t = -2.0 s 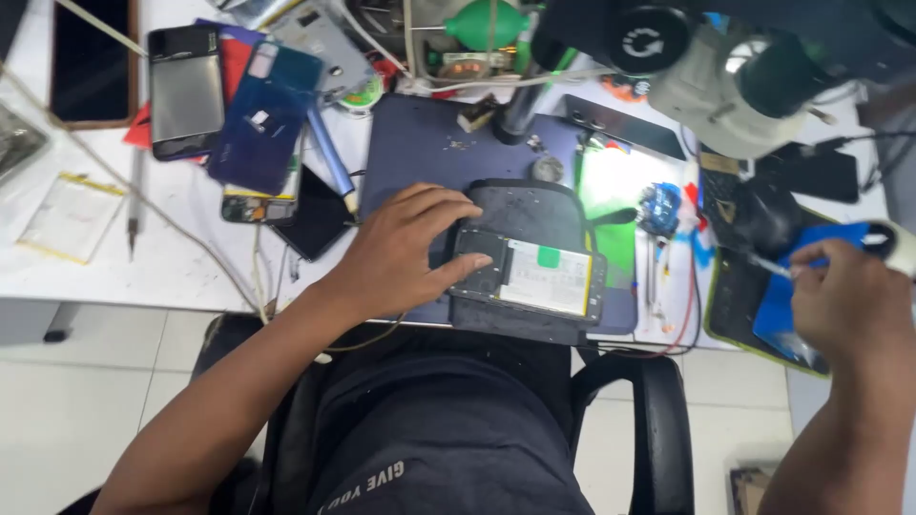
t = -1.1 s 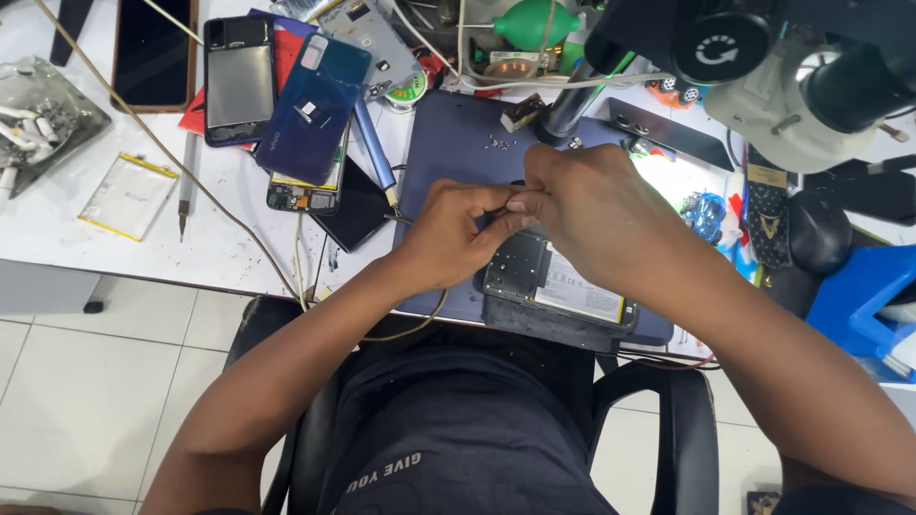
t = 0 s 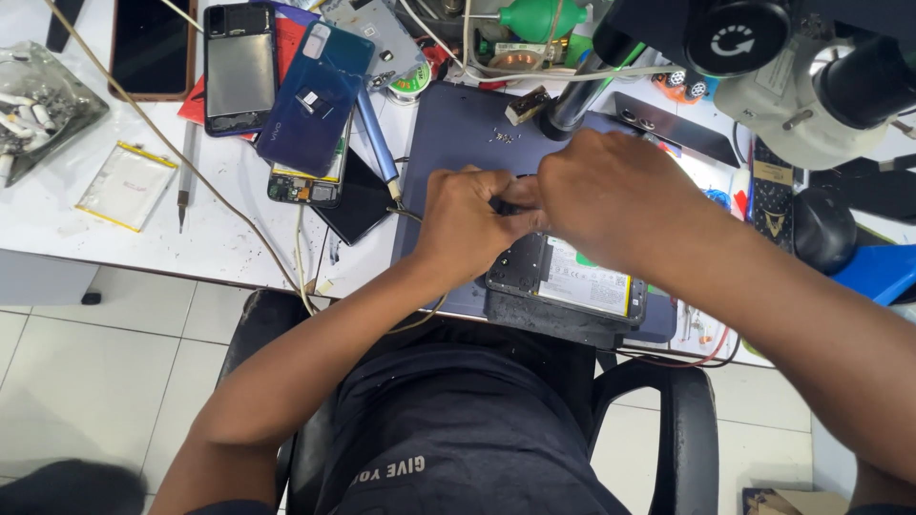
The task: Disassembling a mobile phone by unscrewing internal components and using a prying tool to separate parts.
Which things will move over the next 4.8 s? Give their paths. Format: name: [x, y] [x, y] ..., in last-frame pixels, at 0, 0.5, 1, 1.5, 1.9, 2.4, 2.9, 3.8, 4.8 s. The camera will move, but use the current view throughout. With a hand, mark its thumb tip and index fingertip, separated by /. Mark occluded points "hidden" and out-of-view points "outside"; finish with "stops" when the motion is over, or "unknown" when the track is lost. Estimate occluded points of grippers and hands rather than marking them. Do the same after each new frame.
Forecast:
silver precision screwdriver with red cap: hidden [527, 204] [534, 206] [567, 213] [566, 215] [533, 221] hidden hidden [575, 216]
left hand: [555, 219]/[535, 207] [540, 250]/[552, 212] [518, 229]/[510, 226] [456, 123]/[457, 128] [455, 100]/[461, 107] [532, 247]/[538, 236] [535, 246]/[482, 251] [525, 249]/[542, 236] [508, 258]/[503, 249]
right hand: [580, 200]/[590, 217] [563, 198]/[538, 196] [560, 188]/[555, 204] [559, 216]/[569, 221] [558, 218]/[571, 225] [540, 219]/[564, 241] [557, 232]/[561, 239] [571, 239]/[524, 240] [566, 211]/[583, 217]

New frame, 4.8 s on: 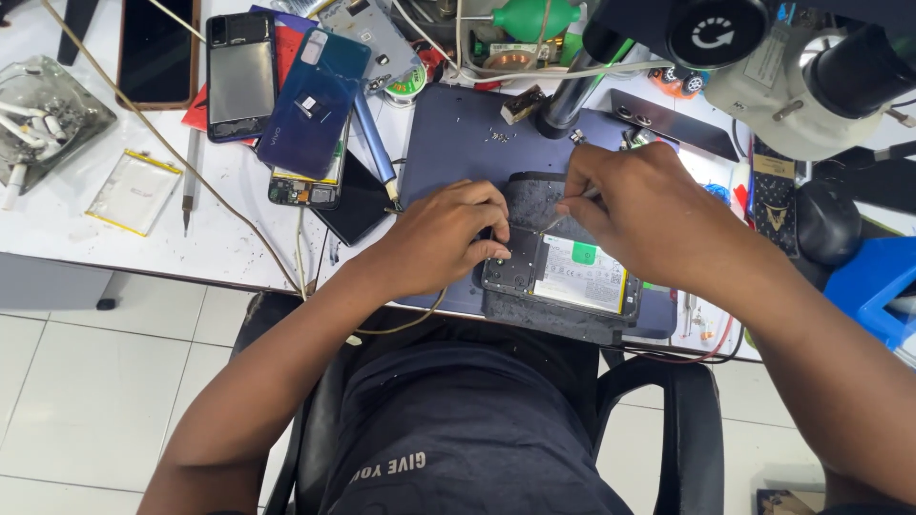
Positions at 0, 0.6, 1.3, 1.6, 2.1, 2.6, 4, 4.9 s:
silver precision screwdriver with red cap: [570, 209] [561, 217] [551, 226] [554, 224] [558, 219] [562, 214] hidden hidden
left hand: [505, 253]/[501, 243] [506, 219]/[495, 226] [477, 112]/[482, 119] [565, 221]/[543, 239] [563, 231]/[530, 227] [548, 241]/[539, 234] [521, 246]/[534, 223] [509, 241]/[525, 238]
right hand: [561, 204]/[578, 209] [546, 201]/[594, 207] [564, 210]/[584, 220] [589, 213]/[571, 202] [603, 215]/[593, 227] [566, 203]/[570, 216] [521, 213]/[543, 230] [543, 223]/[527, 239]

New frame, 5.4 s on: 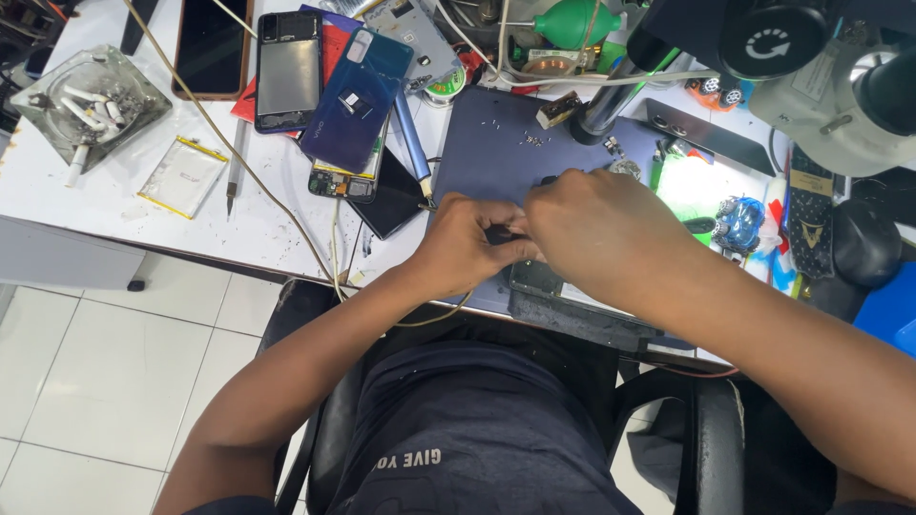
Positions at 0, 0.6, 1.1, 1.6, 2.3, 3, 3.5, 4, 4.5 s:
silver precision screwdriver with red cap: hidden hidden hidden hidden [641, 203] [639, 224] [632, 218] [588, 220] hidden
opened black phone with exposed white battery: [580, 293] [583, 296] [583, 294] [586, 299] [603, 275] [609, 273] [611, 280] [614, 286] [607, 289]
left hand: [544, 250]/[539, 237] [541, 238]/[495, 262] [535, 240]/[528, 243] [553, 261]/[535, 233] [538, 236]/[523, 240] [489, 99]/[489, 108] [558, 326]/[570, 214] [566, 322]/[569, 229] [563, 321]/[571, 221]
right hand: [567, 231]/[569, 243] [577, 234]/[558, 239] [560, 229]/[564, 238] [548, 246]/[540, 227] [647, 208]/[642, 209] [640, 227]/[646, 227] [610, 222]/[621, 226] [589, 215]/[602, 225] [614, 223]/[607, 238]

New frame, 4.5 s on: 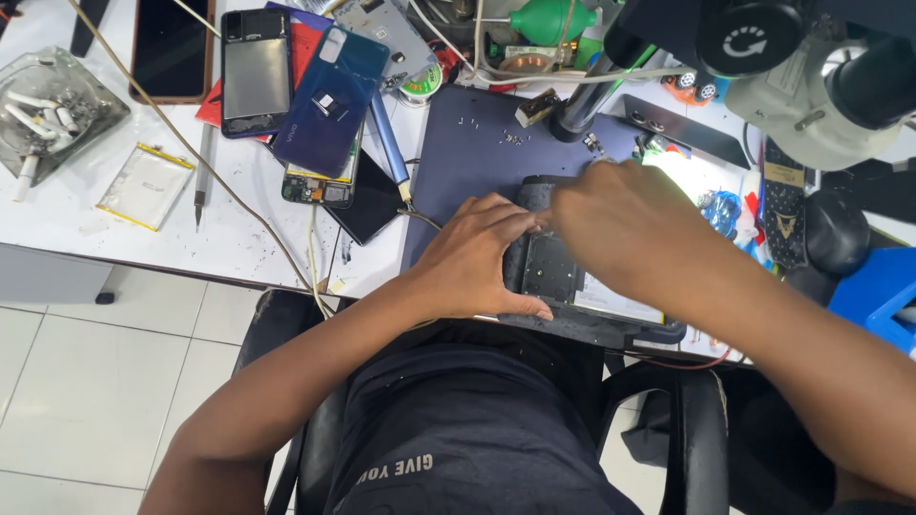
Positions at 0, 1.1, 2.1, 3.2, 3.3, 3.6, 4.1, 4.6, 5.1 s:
opened black phone with exposed white battery: [593, 286] [603, 287] [606, 282] [580, 288] [579, 287] [555, 286] [557, 289] [556, 288] [564, 286]
left hand: [550, 321]/[554, 218] [544, 255]/[541, 232] [473, 110]/[472, 116] [549, 310]/[554, 246] [548, 310]/[554, 246] [546, 309]/[556, 258] [546, 311]/[547, 252] [545, 307]/[527, 263] [549, 276]/[536, 259]
right hand: [598, 220]/[590, 235] [560, 219]/[561, 209] [660, 244]/[654, 246] [557, 260]/[572, 264] [556, 259]/[572, 266] [599, 263]/[574, 274] [568, 271]/[526, 247] [561, 277]/[543, 254] [597, 264]/[542, 256]

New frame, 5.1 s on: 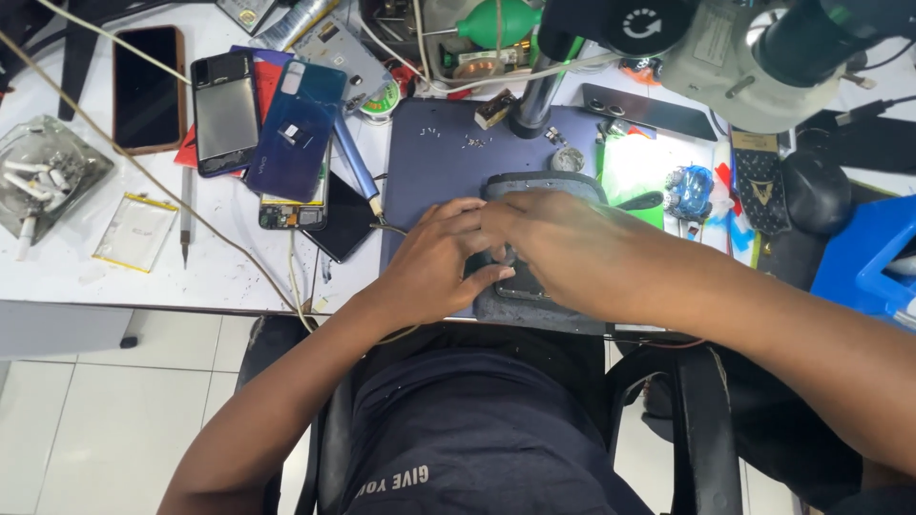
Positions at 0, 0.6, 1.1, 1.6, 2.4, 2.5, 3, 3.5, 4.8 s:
silver precision screwdriver with red cap: hidden [632, 247] [646, 255] [610, 277] hidden hidden hidden hidden [656, 275]
opened black phone with exposed white battery: [532, 280] [575, 268] [575, 268] [579, 268] [580, 261] [582, 255] [580, 254] [582, 265] [581, 268]
left hand: [513, 272]/[501, 257] [440, 150]/[452, 158] [424, 112]/[423, 118] [552, 324]/[566, 260] [554, 304]/[574, 291] [556, 302]/[573, 293] [548, 300]/[557, 304] [542, 303]/[538, 292] [428, 124]/[436, 134]
right hand: [551, 255]/[497, 254] [638, 239]/[639, 253] [647, 250]/[647, 261] [592, 286]/[603, 285] [587, 293]/[558, 292] [587, 298]/[545, 290] [587, 298]/[558, 274] [562, 313]/[553, 275] [655, 275]/[653, 270]

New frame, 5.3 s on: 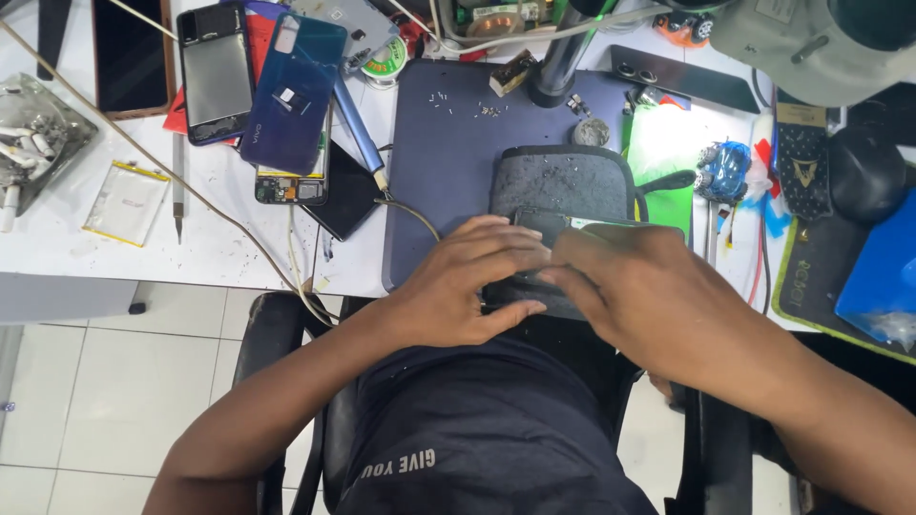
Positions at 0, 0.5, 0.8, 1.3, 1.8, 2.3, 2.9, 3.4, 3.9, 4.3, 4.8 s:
silver precision screwdriver with red cap: hidden hidden hidden hidden hidden [637, 247] [659, 244] [660, 242] [639, 240] hidden hidden
opened black phone with exposed white battery: [587, 240] [580, 238] [593, 241] [591, 240] [597, 245] [594, 254] [595, 251] [595, 251] [595, 251] [542, 224] [539, 223]
left hand: [543, 308]/[549, 260] [527, 295]/[540, 288] [521, 283]/[533, 292] [526, 269]/[523, 258] [531, 286]/[531, 278] [537, 274]/[520, 269] [534, 233]/[531, 238] [454, 75]/[437, 84] [458, 80]/[458, 89] [523, 273]/[547, 246] [515, 275]/[537, 261]
right hand: [551, 277]/[568, 278] [538, 280]/[542, 283] [615, 309]/[509, 266] [580, 285]/[544, 261] [581, 290]/[561, 299] [647, 258]/[640, 249] [666, 258]/[646, 247] [667, 256]/[648, 243] [646, 244]/[640, 239] [536, 263]/[558, 272] [526, 265]/[551, 281]

